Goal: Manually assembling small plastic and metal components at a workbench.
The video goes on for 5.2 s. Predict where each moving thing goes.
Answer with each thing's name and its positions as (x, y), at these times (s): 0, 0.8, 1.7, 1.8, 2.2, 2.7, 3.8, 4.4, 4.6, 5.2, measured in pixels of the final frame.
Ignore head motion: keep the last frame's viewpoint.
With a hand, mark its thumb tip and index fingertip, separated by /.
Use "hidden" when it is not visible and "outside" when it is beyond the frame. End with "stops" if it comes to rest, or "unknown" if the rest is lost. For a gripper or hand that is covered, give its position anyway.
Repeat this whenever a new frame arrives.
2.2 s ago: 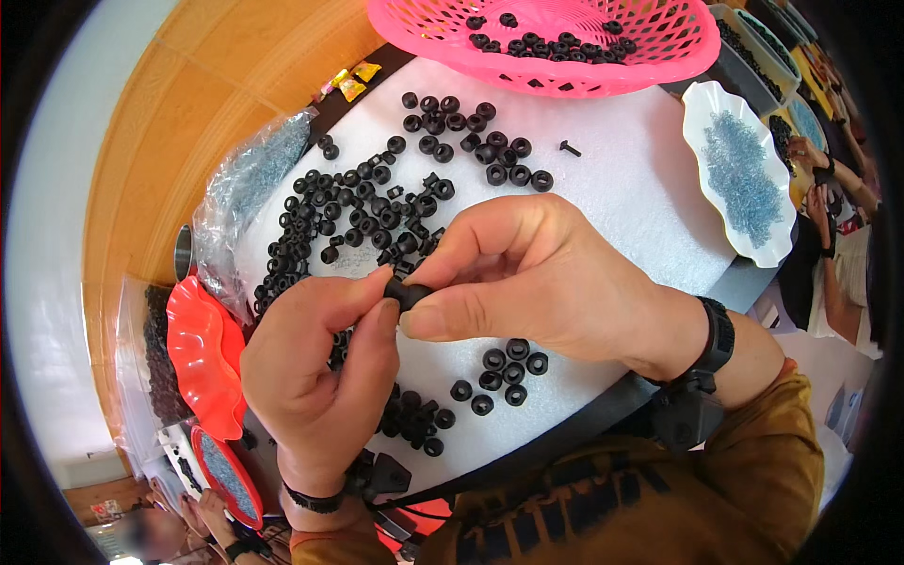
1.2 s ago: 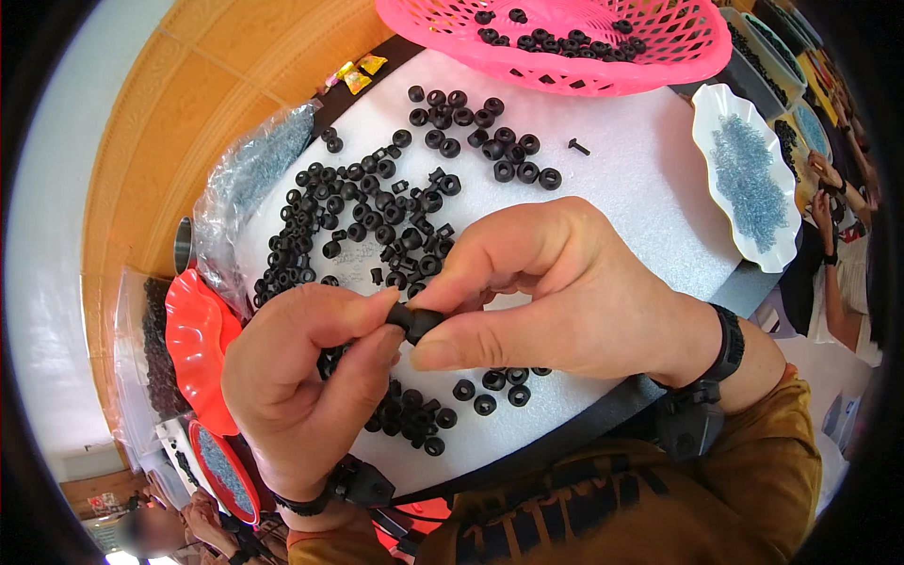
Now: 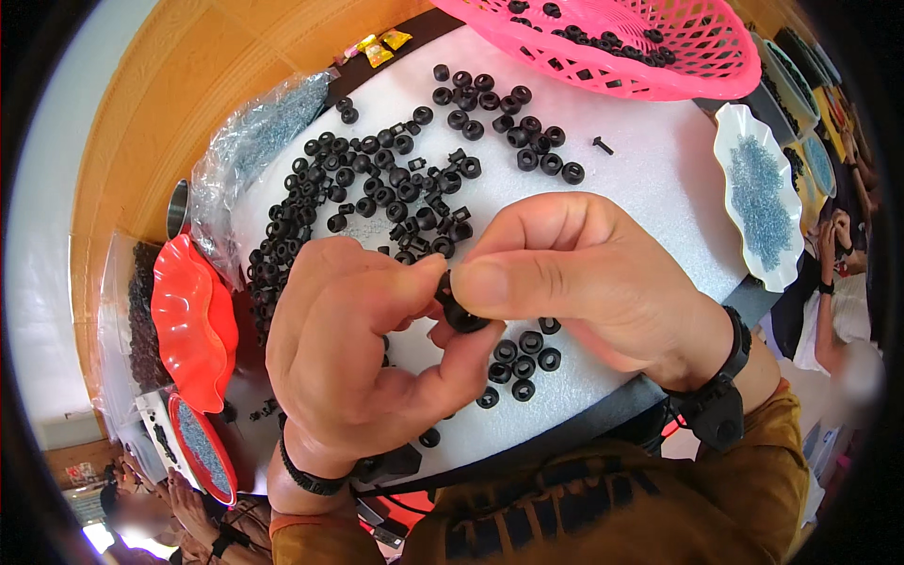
black ball cord lock with plunger: (460, 307) (477, 299) (472, 308) (476, 303) (487, 306) (515, 297) (475, 315) (466, 354) (462, 360) (484, 354)
left hand: (450, 313)/(433, 272) (467, 289)/(454, 264) (471, 292)/(451, 274) (481, 290)/(452, 271) (489, 299)/(436, 270) (508, 327)/(450, 285) (505, 331)/(412, 305) (502, 360)/(417, 320) (507, 387)/(416, 331) (502, 370)/(424, 333)
right hand: (477, 276)/(463, 287) (495, 250)/(465, 272) (484, 276)/(456, 291) (487, 271)/(460, 287) (474, 256)/(458, 274) (503, 254)/(482, 255) (476, 256)/(466, 313) (463, 318)/(476, 356) (461, 324)/(478, 370) (462, 319)/(504, 358)

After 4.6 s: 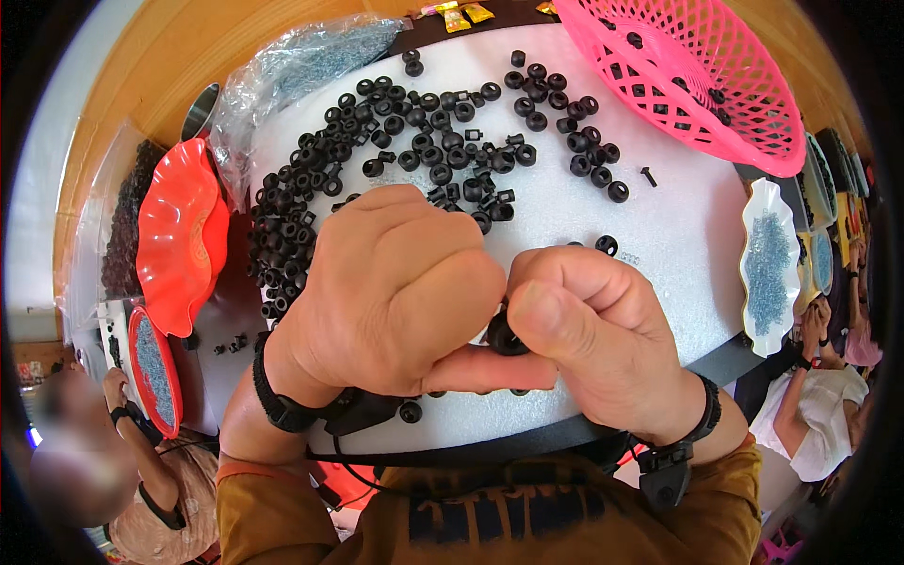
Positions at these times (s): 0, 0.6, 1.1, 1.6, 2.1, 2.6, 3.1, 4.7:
black ball cord lock with plunger: (506, 335) (524, 334) (528, 320) (538, 315) (521, 315) (518, 289) (530, 273) hidden
left hand: (529, 373)/(457, 294) (521, 356)/(463, 299) (536, 359)/(473, 282) (529, 303)/(490, 296) (516, 276)/(486, 301) (495, 248)/(485, 279) (523, 290)/(517, 217) (542, 242)/(543, 230)
right hand: (537, 294)/(525, 348) (535, 290)/(547, 341) (550, 259)/(534, 322) (558, 252)/(538, 315) (538, 287)/(519, 309) (544, 287)/(519, 299) (569, 262)/(528, 275) (471, 504)/(476, 478)

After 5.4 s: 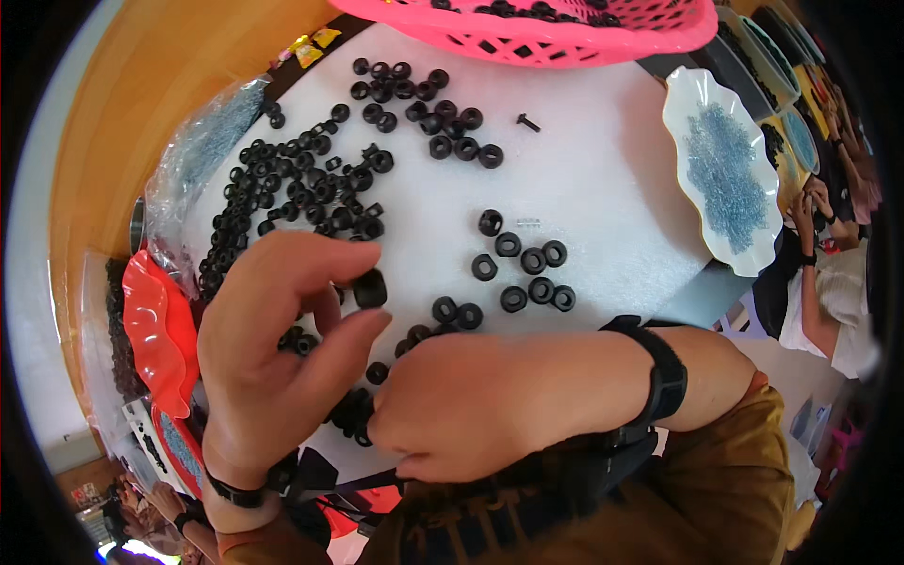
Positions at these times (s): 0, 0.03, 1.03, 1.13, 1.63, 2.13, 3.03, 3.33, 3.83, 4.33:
black hollow ball housing: (369, 288) (359, 298) (321, 349) (325, 354) (351, 205) (375, 147) (382, 180) (380, 195) (364, 216) (323, 290)
left hand: (366, 310)/(367, 258) (359, 319)/(357, 265) (345, 363)/(300, 321) (345, 365)/(302, 321) (196, 287)/(208, 269) (286, 293)/(288, 280) (273, 276)/(272, 267) (287, 294)/(283, 287) (286, 288)/(281, 281) (250, 294)/(245, 279)
right hand: (415, 463)/(433, 440) (413, 456)/(431, 433) (325, 327)/(313, 337) (326, 331)/(312, 344) (361, 170)/(357, 237) (400, 104)/(342, 165) (402, 131)/(345, 194) (392, 137)/(360, 216) (363, 166)/(376, 243) (317, 275)/(317, 288)

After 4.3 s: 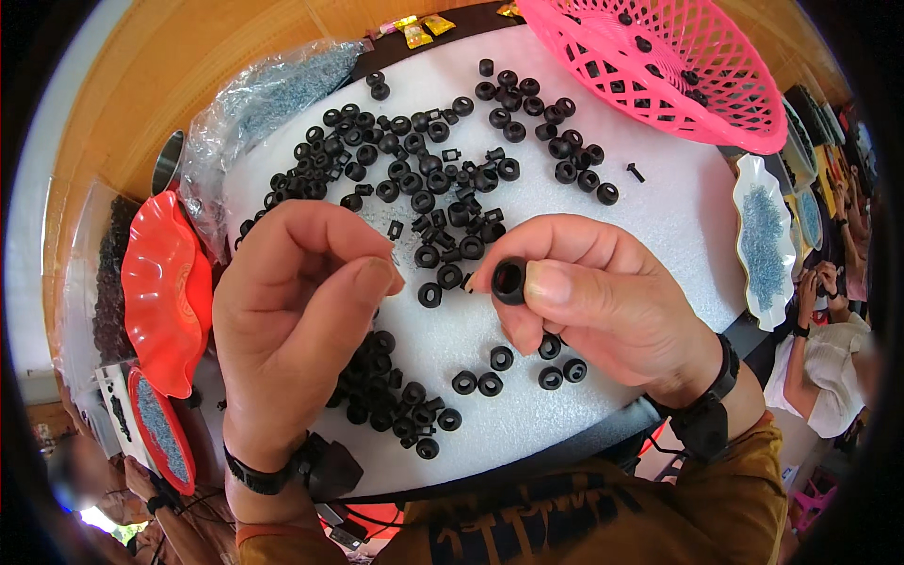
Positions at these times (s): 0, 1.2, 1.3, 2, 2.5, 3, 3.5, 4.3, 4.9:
black hollow ball housing: (510, 281) (489, 316) (487, 315) (548, 249) (573, 191) (554, 211) (553, 247) (527, 283) (525, 289)
small metal spring: hidden hidden (475, 321) (543, 245) (575, 179) (552, 202) (550, 240) (515, 286) (511, 292)
black slotted plunger: (468, 282) (468, 282) (468, 282) (468, 282) (473, 275) (476, 269) (494, 278) (489, 283) (485, 288)
left hand: (376, 268)/(372, 248) (433, 329)/(457, 299) (429, 323)/(449, 297) (363, 286)/(372, 251) (445, 299)/(463, 274) (460, 290)/(479, 265) (483, 303)/(486, 239) (457, 306)/(473, 239) (440, 305)/(469, 238)
right hand: (540, 264)/(476, 278) (512, 314)/(465, 299) (515, 325)/(463, 302) (581, 260)/(495, 222) (620, 183)/(527, 155) (592, 217)/(513, 188) (587, 264)/(524, 223) (545, 306)/(500, 258) (542, 314)/(501, 267)

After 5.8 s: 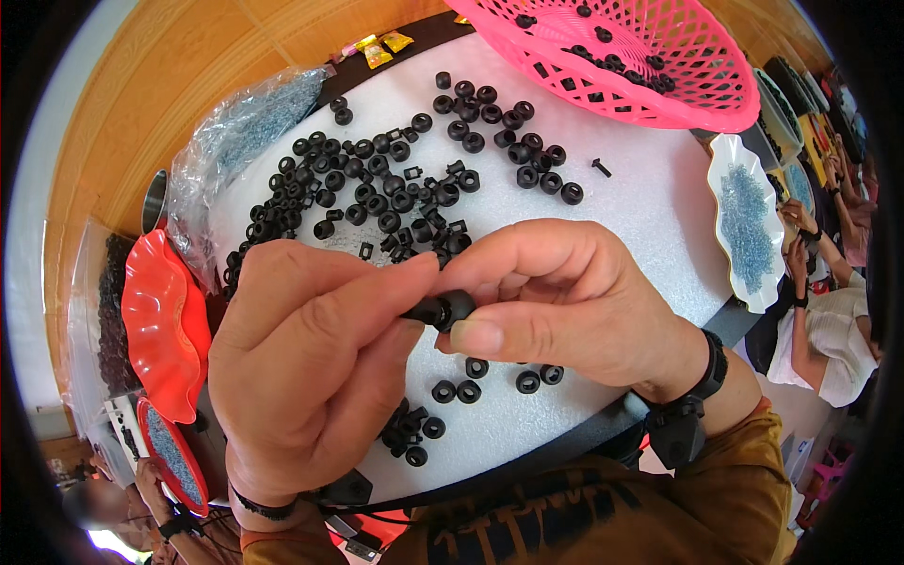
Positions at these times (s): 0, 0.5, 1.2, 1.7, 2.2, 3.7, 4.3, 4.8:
black slotted plunger: (427, 311) (428, 311) (428, 311) (431, 304) hidden (434, 292) stops
left hand: (381, 326)/(409, 265) (395, 324)/(407, 264) (383, 327)/(410, 271) (386, 323)/(419, 264) (408, 308)/(432, 233) (405, 327)/(429, 249) (417, 317)/(430, 241) (435, 319)/(438, 245)
right hand: (476, 342)/(435, 289) (477, 336)/(437, 291) (475, 329)/(428, 290) (471, 318)/(434, 307) (493, 290)/(439, 285) (484, 301)/(438, 276) (490, 302)/(435, 288) (481, 300)/(439, 283)

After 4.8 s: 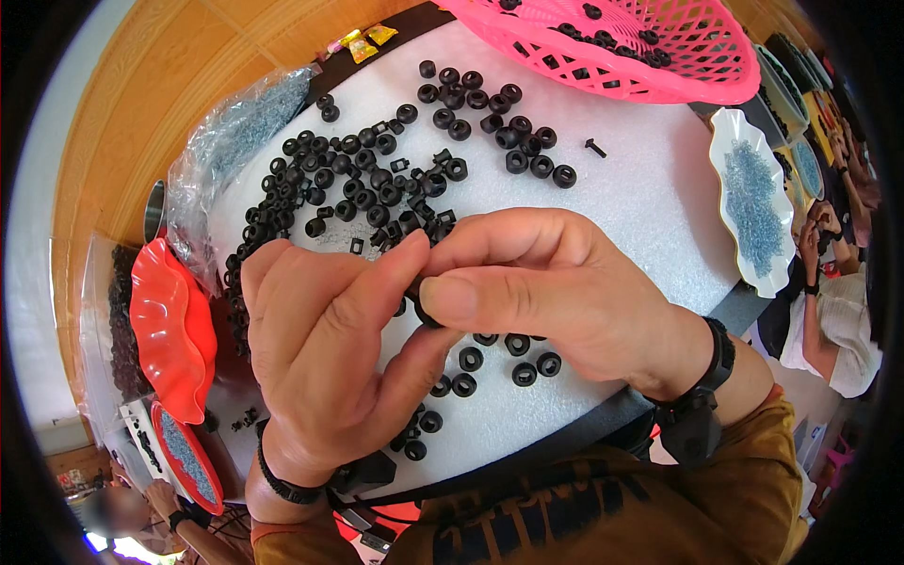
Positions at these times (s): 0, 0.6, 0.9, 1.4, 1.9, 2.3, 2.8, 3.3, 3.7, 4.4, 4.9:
black hollow ball housing: (428, 311) (451, 316) (452, 319) (449, 326) (432, 346) (437, 345) (455, 351) (440, 351) (445, 349) (432, 339) (442, 350)
black slotted plunger: (414, 291) hidden hidden hidden hidden hidden hidden (419, 334) (417, 330) (414, 322) hidden
left hand: (419, 313)/(412, 240) (437, 317)/(436, 240) (440, 321)/(435, 242) (450, 322)/(398, 302) (446, 345)/(383, 324) (441, 345)/(387, 329) (453, 344)/(408, 328) (471, 343)/(386, 325) (422, 333)/(417, 346) (448, 367)/(385, 342) (454, 330)/(401, 338)
right hand: (454, 295)/(415, 278) (459, 285)/(428, 279) (458, 286)/(424, 278) (452, 288)/(432, 303) (436, 320)/(431, 339) (438, 304)/(460, 350) (442, 308)/(459, 341) (444, 298)/(458, 353) (438, 289)/(452, 343) (447, 302)/(438, 340) (440, 315)/(459, 345)

